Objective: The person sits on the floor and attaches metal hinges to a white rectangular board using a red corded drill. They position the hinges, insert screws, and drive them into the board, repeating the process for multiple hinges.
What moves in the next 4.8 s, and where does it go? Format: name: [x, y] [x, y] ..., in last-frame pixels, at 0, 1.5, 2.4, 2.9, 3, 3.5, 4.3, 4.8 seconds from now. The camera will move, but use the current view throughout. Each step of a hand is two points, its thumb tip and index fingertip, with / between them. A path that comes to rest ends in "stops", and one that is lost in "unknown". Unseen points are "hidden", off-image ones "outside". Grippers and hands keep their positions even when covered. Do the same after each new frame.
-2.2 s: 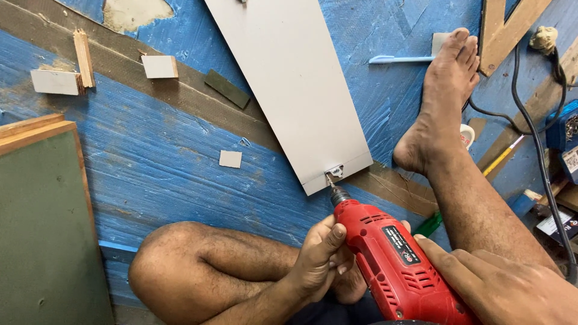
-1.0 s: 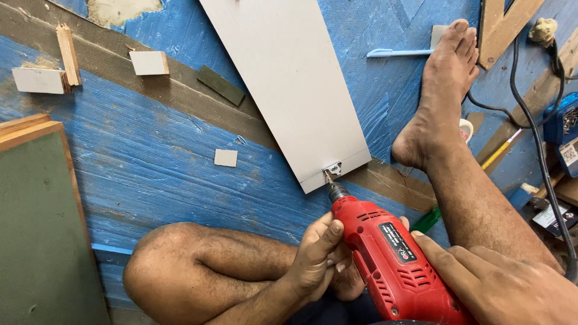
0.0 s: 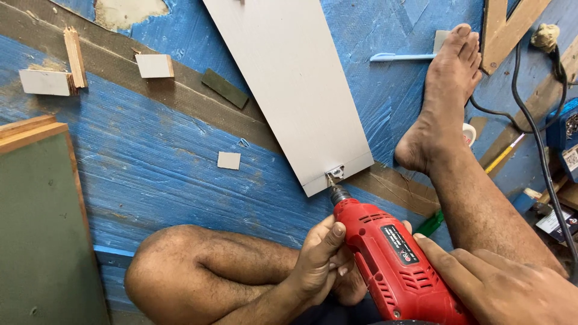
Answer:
red corded drill: [396, 261] [392, 256] [391, 249] [393, 248] [393, 248] [392, 246] [387, 243] [385, 241]
white rectangular board: [291, 69] [291, 69] [291, 69] [291, 69] [291, 69] [291, 69] [338, 68] [371, 77]
metal hinge plate: [336, 173] [336, 173] [336, 173] [336, 173] [336, 173] [336, 173] [327, 178] [323, 179]
metal hinge plate: hidden outside outside outside outside outside outside [438, 15]
left hand: [336, 222]/[360, 223] [335, 224]/[363, 224] [335, 220]/[361, 225] [339, 220]/[362, 225] [338, 219]/[363, 225] [338, 217]/[364, 224] [331, 215]/[358, 218] [328, 212]/[352, 220]
right hand: [451, 59]/[459, 54] [416, 70]/[453, 50] [429, 17]/[452, 23] [473, 3]/[483, 16] [469, 4]/[481, 18] [472, 3]/[482, 14] [450, 2]/[471, 15] [423, 23]/[457, 17]

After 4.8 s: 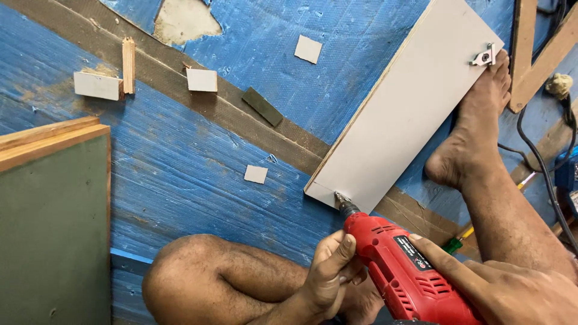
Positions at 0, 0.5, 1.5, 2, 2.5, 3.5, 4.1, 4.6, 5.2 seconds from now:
red corded drill: [406, 267] [404, 265] [401, 261] [398, 253] [425, 252] [408, 228] [402, 225] [402, 224] [397, 223]
white rectangular board: [406, 107] [385, 128] stops
metal hinge plate: [341, 199] [337, 198] [337, 198] [337, 198] [337, 198] [324, 201] stops
metal hinge plate: [484, 58] [459, 58] [459, 58] [459, 58] [459, 58] hidden hidden hidden hidden
left hand: [349, 233]/[369, 242] [346, 233]/[368, 240] [344, 228]/[368, 235] [340, 226]/[364, 230] [337, 216]/[347, 218] [322, 202]/[329, 194] [320, 198]/[328, 195] [317, 196]/[327, 193] [314, 195]/[326, 193]
right hand: [459, 61]/[485, 57] [508, 42]/[454, 49] [500, 44]/[454, 48] [493, 40]/[455, 43] [462, 102]/[462, 75] [448, 277]/[433, 202] [444, 274]/[433, 202] [442, 269]/[432, 203] [446, 272]/[426, 199]

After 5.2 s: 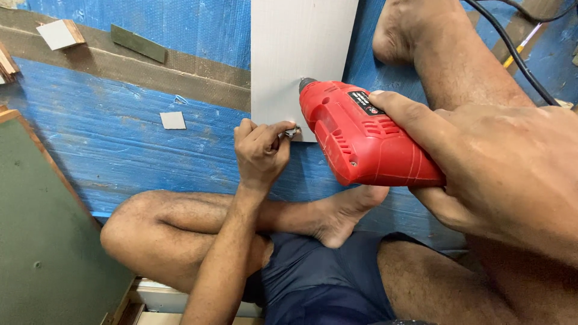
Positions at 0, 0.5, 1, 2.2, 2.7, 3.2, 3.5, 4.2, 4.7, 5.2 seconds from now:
red corded drill: [359, 134] [357, 130] [348, 135] hidden [435, 206] [412, 220] [398, 214] [370, 213] [351, 202] [342, 193]
left hand: [286, 131]/[293, 125] [285, 129]/[291, 123] [291, 139]/[284, 125] [299, 165]/[303, 152] [308, 179]/[314, 168] [300, 160]/[314, 144] [307, 158]/[320, 138] [308, 154]/[321, 139] [320, 159]/[324, 139] [323, 157]/[325, 136]
right hand: [427, 176]/[388, 95] [422, 169]/[385, 94] [404, 172]/[388, 91] unknown

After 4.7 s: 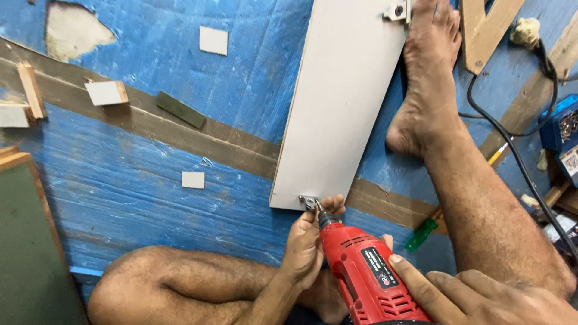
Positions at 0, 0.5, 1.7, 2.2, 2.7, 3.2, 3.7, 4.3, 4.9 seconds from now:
red corded drill: [368, 275] [359, 264] [368, 252] [368, 253] [366, 255] [371, 253] [370, 252] [377, 248] [389, 257]
left hand: [331, 221]/[334, 201] [332, 219]/[333, 197] [332, 235]/[372, 234] [334, 236]/[373, 233] [334, 239]/[374, 233] [338, 239]/[374, 235] [338, 236]/[380, 227] [343, 229]/[378, 221] [338, 217]/[359, 205]
right hand: [379, 59]/[422, 14] outside outside outside [423, 19]/[445, 5] outside [426, 27]/[446, 13] outside [436, 2]/outside

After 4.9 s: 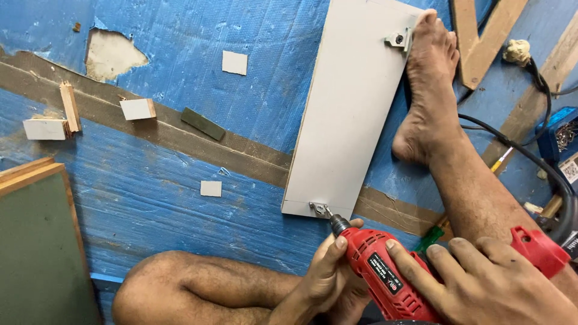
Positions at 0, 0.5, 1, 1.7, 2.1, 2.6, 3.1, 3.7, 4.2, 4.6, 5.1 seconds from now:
red corded drill: [390, 275] [408, 254] outside outside outside outside outside [445, 317] [414, 297] [425, 299] [414, 282]
white rectangular board: [348, 107] [348, 107] [322, 152] [277, 202] [279, 183] [246, 223] [260, 234] [236, 243] stops
metal hinge plate: [319, 209] [319, 209] [275, 245] [218, 291] [223, 258] hidden hidden hidden hidden hidden hidden
metal hinge plate: [398, 40] [398, 40] [404, 102] [346, 171] [345, 149] [313, 211] [318, 246] [313, 268] [312, 260] [325, 255] [302, 255]
left hand: [339, 235]/[361, 223] [324, 208]/[314, 190] [271, 235]/[259, 233] [309, 239]/[276, 196] [324, 205]/[292, 153] [280, 254]/[256, 198] [276, 265]/[266, 216] [307, 255]/[303, 248] [314, 244]/[309, 236] [319, 245]/[310, 226] [305, 246]/[296, 230]
right hand: [419, 35]/[423, 27] [434, 8]/[440, 1] [478, 291]/[458, 255] outside outside outside outside outside/[446, 294] outside/[417, 266] [480, 315]/[441, 263] unknown

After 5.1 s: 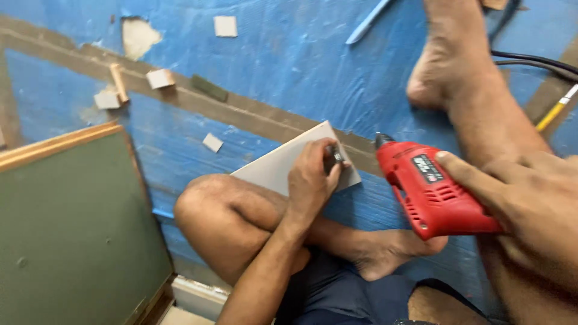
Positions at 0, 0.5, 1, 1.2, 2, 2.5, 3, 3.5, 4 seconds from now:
red corded drill: [458, 187] [451, 181] [445, 176] [437, 187] stops
metal hinge plate: [335, 155] [323, 156] [330, 152] [332, 155] stops
left hand: [341, 161]/[332, 141] [331, 165]/[317, 146] [335, 162]/[324, 142] [338, 162]/[327, 145] stops

